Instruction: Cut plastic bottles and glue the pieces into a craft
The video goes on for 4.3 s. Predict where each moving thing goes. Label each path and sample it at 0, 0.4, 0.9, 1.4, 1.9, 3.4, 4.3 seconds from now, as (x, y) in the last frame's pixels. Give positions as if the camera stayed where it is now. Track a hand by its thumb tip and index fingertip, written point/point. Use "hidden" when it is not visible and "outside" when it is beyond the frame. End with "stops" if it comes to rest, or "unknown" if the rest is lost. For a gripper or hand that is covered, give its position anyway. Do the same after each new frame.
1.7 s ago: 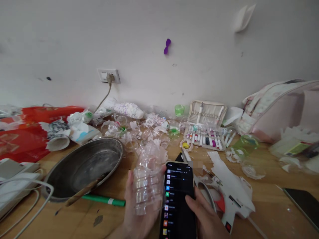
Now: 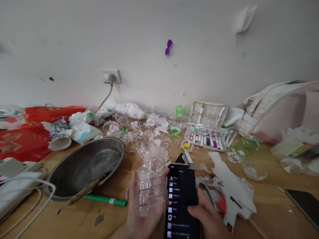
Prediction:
right hand: (186, 203)/(179, 184) (185, 207)/(178, 183) (190, 191)/(182, 183) (185, 204)/(178, 182) (186, 198)/(180, 182) (186, 196)/(179, 183) (185, 206)/(179, 184)

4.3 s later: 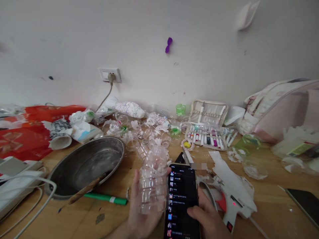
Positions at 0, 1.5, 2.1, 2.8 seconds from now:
right hand: (186, 205)/(179, 183) outside/(186, 178) (184, 216)/(184, 178) (190, 187)/(177, 191)

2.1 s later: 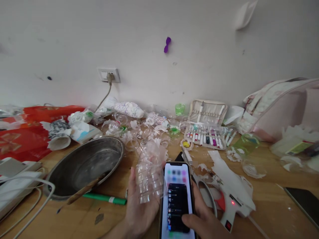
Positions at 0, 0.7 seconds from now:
right hand: (183, 215)/(183, 178) (189, 186)/(176, 191)

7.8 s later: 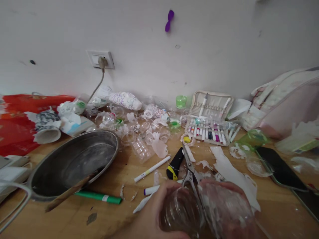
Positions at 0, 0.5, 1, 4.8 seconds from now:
clear plastic bottle: (225, 210) (222, 220) hidden hidden
clear ribbed plastic bottle ring: (180, 211) (180, 214) (175, 228) (177, 212)
left hand: outside/(184, 191) outside/(193, 195) (177, 206)/(188, 201) (178, 223)/(181, 200)
right hand: (221, 214)/(220, 185) (214, 233)/(217, 202) unknown

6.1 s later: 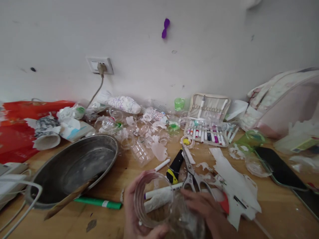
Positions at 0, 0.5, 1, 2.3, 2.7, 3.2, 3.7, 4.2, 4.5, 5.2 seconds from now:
clear plastic bottle: (188, 218) (183, 225) hidden (178, 213) stops
clear ribbed plastic bottle ring: (154, 199) (164, 195) (169, 197) (161, 176) (160, 182) (158, 184) (152, 183) (153, 180) (151, 178) (153, 175)
metal scissors: (190, 173) (190, 173) (191, 175) (219, 176) (196, 184) (196, 184) (195, 187) (194, 186) stops
left hand: (163, 225)/(143, 175) (173, 219)/(151, 173) (175, 215)/(156, 171) (161, 186)/(149, 162) (161, 196)/(147, 165) (157, 201)/(144, 167) (147, 200)/(146, 163) (147, 195)/(146, 162) (145, 191)/(146, 161) (142, 184)/(147, 159)
right hand: (190, 238)/(185, 205) (181, 233)/(176, 208) (195, 201)/(194, 188) (213, 194)/(203, 180) (208, 210)/(201, 188) (208, 209)/(202, 197) (209, 216)/(208, 208) (210, 215)/(208, 214) (209, 215)/(208, 215) (205, 210)/(208, 211)

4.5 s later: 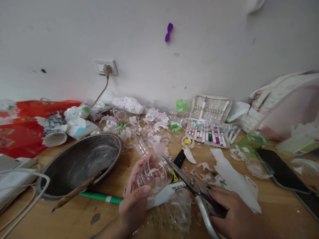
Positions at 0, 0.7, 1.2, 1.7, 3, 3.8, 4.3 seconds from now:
metal scissors: (193, 183) (195, 183) (204, 181) (196, 181) (192, 183) stops
left hand: (147, 186)/(148, 158) (144, 180)/(149, 157) (153, 192)/(145, 160) (153, 192)/(145, 160) (151, 183)/(148, 158) (148, 180)/(148, 158) (148, 175)/(150, 157)
right hand: (208, 213)/(208, 213) (204, 208)/(208, 209) (211, 210)/(203, 187) (203, 213)/(200, 182) (198, 203)/(197, 190) (204, 212)/(201, 193) (202, 208)/(200, 198)

